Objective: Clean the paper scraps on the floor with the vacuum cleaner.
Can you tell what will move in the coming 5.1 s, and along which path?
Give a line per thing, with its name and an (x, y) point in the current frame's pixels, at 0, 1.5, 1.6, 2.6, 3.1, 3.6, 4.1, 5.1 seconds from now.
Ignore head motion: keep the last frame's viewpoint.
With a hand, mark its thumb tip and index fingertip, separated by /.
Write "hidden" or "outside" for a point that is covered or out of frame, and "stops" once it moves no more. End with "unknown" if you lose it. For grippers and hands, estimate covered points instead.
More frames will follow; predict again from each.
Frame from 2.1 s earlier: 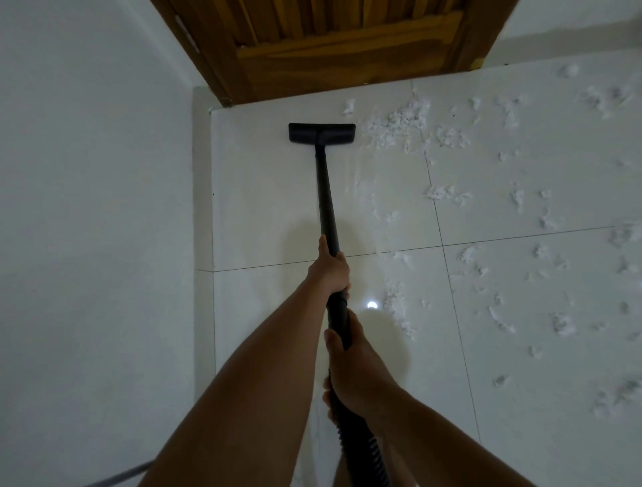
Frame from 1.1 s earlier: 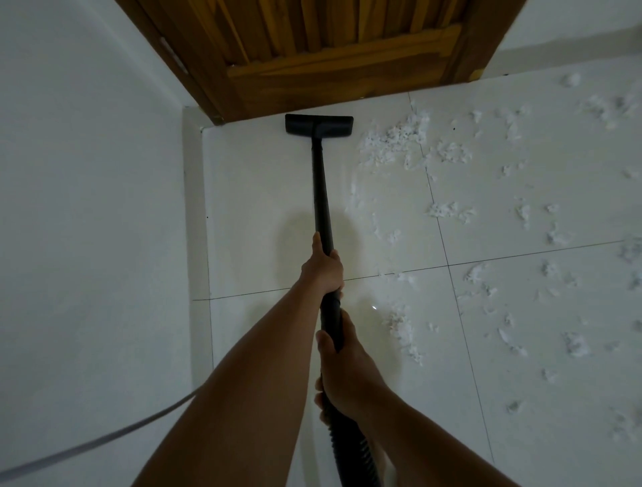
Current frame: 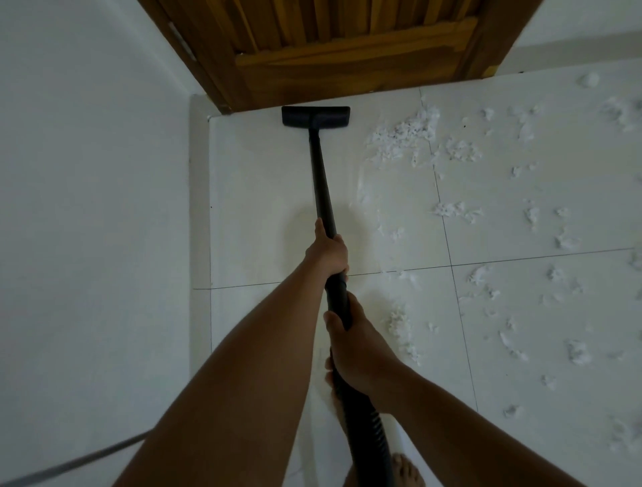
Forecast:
black vacuum cleaner wand with floor nozzle and hose: (327, 221) (349, 292) (355, 311) (377, 392) (390, 442) (388, 452) (364, 353) (359, 338)
left hand: (336, 237)/(315, 218) (360, 301)/(341, 283) (367, 319)/(347, 297) (382, 388)/(363, 358) (393, 431)/(373, 394) (392, 440)/(371, 403) (371, 353)/(351, 327) (368, 343)/(349, 318)
right hand: (329, 311)/(334, 288) (366, 415)/(374, 372) (377, 447)/(383, 396) outside outside outside outside/(391, 450) outside/(389, 433)

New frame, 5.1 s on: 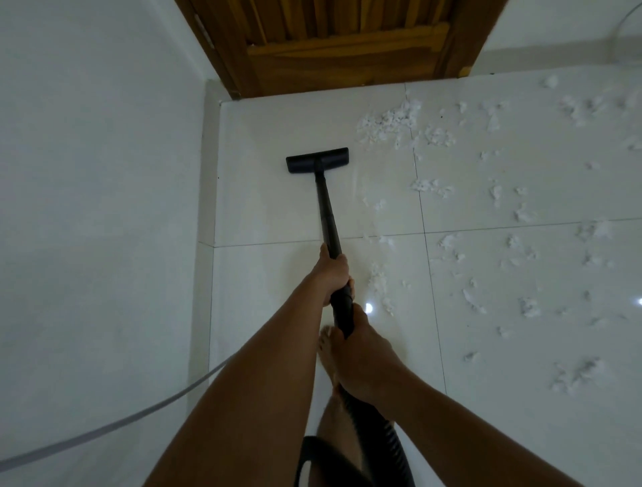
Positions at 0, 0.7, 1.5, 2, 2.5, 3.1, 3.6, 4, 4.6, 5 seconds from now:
black vacuum cleaner wand with floor nozzle and hose: (332, 243) (336, 268) (326, 264) (349, 359) (373, 479) outside outside outside outside outside
left hand: (341, 258)/(329, 246) (345, 278)/(327, 259) (334, 273)/(316, 255) (357, 366)/(336, 339) (378, 473)/(352, 435) outside outside outside outside outside
right hand: (335, 324)/(347, 297) (342, 354)/(355, 311) (320, 351)/(328, 309) (354, 485)/(354, 428) outside outside outside outside outside outside

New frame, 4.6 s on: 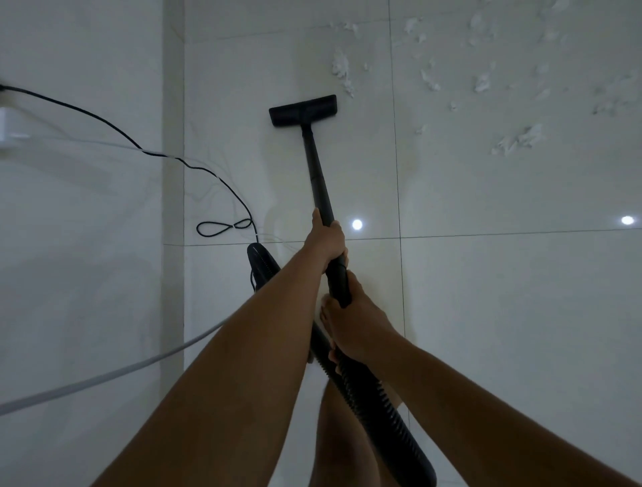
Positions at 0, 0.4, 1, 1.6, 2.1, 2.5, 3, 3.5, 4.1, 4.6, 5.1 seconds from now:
black vacuum cleaner wand with floor nozzle and hose: (324, 211) (331, 214) (353, 219) (363, 200) (360, 169) (373, 197) (368, 167) (365, 119) (376, 132) (369, 96) (364, 66)
left hand: (335, 224)/(313, 209) (340, 229)/(317, 214) (360, 232)/(338, 214) (370, 218)/(349, 199) (367, 188)/(347, 170) (378, 214)/(356, 195) (373, 186)/(353, 169) (371, 143)/(350, 127) (379, 154)/(358, 138) (374, 122)/(353, 110) (370, 99)/(349, 88)
right hand: (324, 294)/(333, 268) (332, 302)/(340, 272) (353, 314)/(362, 278) (366, 282)/(378, 252) (358, 244)/(371, 221) (375, 279)/(385, 251) (367, 242)/(377, 217) (363, 187)/(372, 169) (371, 206)/(374, 187) (373, 159)/(380, 140) (369, 118)/(381, 102)

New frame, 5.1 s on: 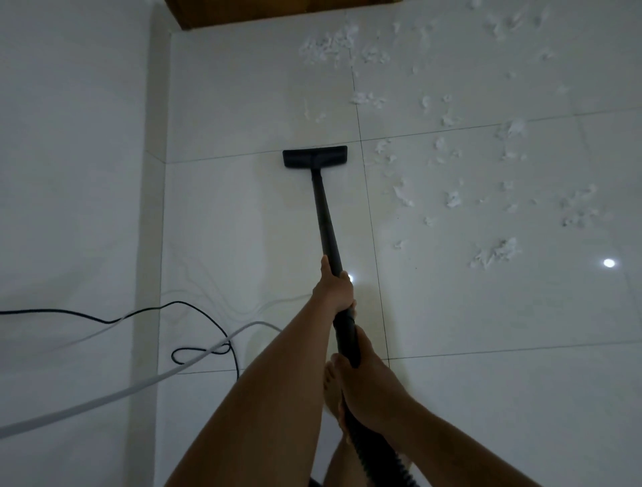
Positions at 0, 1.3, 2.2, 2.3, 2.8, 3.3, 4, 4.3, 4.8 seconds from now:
black vacuum cleaner wand with floor nozzle and hose: (333, 258) (325, 116) (311, 55) (310, 51) (308, 63) (304, 49) (297, 15) (296, 21) (301, 15)
left hand: (343, 276)/(322, 256) (334, 140)/(316, 132) (320, 80)/(304, 74) (319, 77)/(302, 70) (317, 89)/(302, 83) (313, 78)/(297, 72) (305, 44)/(293, 39) (306, 51)/(292, 47) (309, 46)/(295, 41)
right hand: (338, 347)/(350, 312) (331, 162)/(342, 148) (310, 91)/(320, 85) (308, 85)/(318, 79) (305, 102)/(313, 96) (300, 81)/(309, 76) (286, 45)/(295, 43) (286, 45)/(297, 46) (293, 39)/(302, 41)

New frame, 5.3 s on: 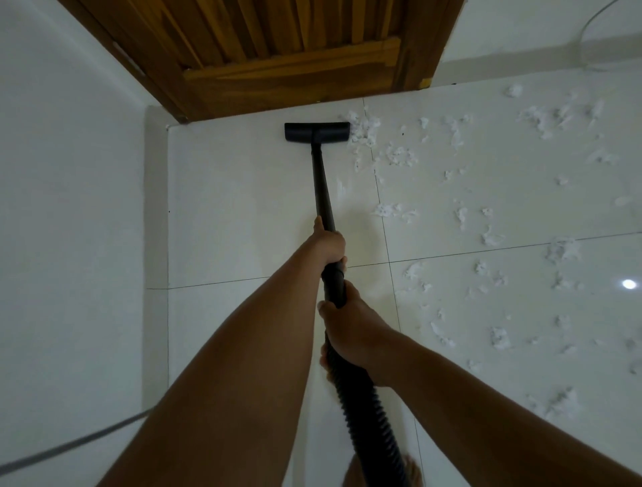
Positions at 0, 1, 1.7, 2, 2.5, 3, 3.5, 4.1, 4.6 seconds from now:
black vacuum cleaner wand with floor nozzle and hose: (327, 219) (349, 263) (333, 203) (337, 236) (343, 268) (352, 279) (341, 224) (331, 203) (342, 260)
left hand: (335, 239)/(317, 217) (361, 290)/(334, 259) (340, 226)/(322, 202) (348, 258)/(326, 231) (356, 288)/(330, 259) (366, 300)/(338, 270) (351, 249)/(327, 223) (340, 229)/(319, 205) (351, 279)/(329, 252)
right hand: (325, 303)/(333, 279) (366, 377)/(366, 340) (337, 286)/(337, 265) (348, 332)/(347, 307) (362, 393)/(357, 356) (373, 400)/(368, 359) (350, 316)/(350, 289) (335, 285)/(339, 265) (354, 361)/(353, 328)

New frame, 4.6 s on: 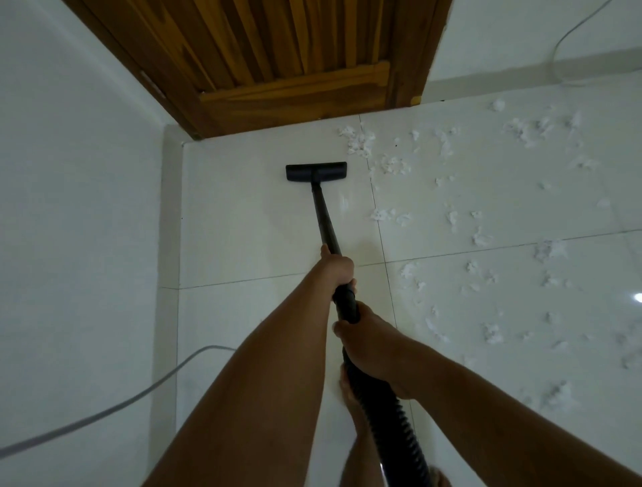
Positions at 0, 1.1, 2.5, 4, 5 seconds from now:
black vacuum cleaner wand with floor nozzle and hose: (333, 246) (377, 354) (318, 187) (351, 270) (390, 394)
left hand: (343, 266)/(323, 244) (386, 364)/(358, 335) (331, 215)/(327, 210) (359, 281)/(339, 265) (393, 391)/(368, 366)
right hand: (340, 324)/(341, 301) (409, 474)/(403, 434) (314, 248)/(319, 238) (354, 368)/(357, 324) outside/(410, 470)

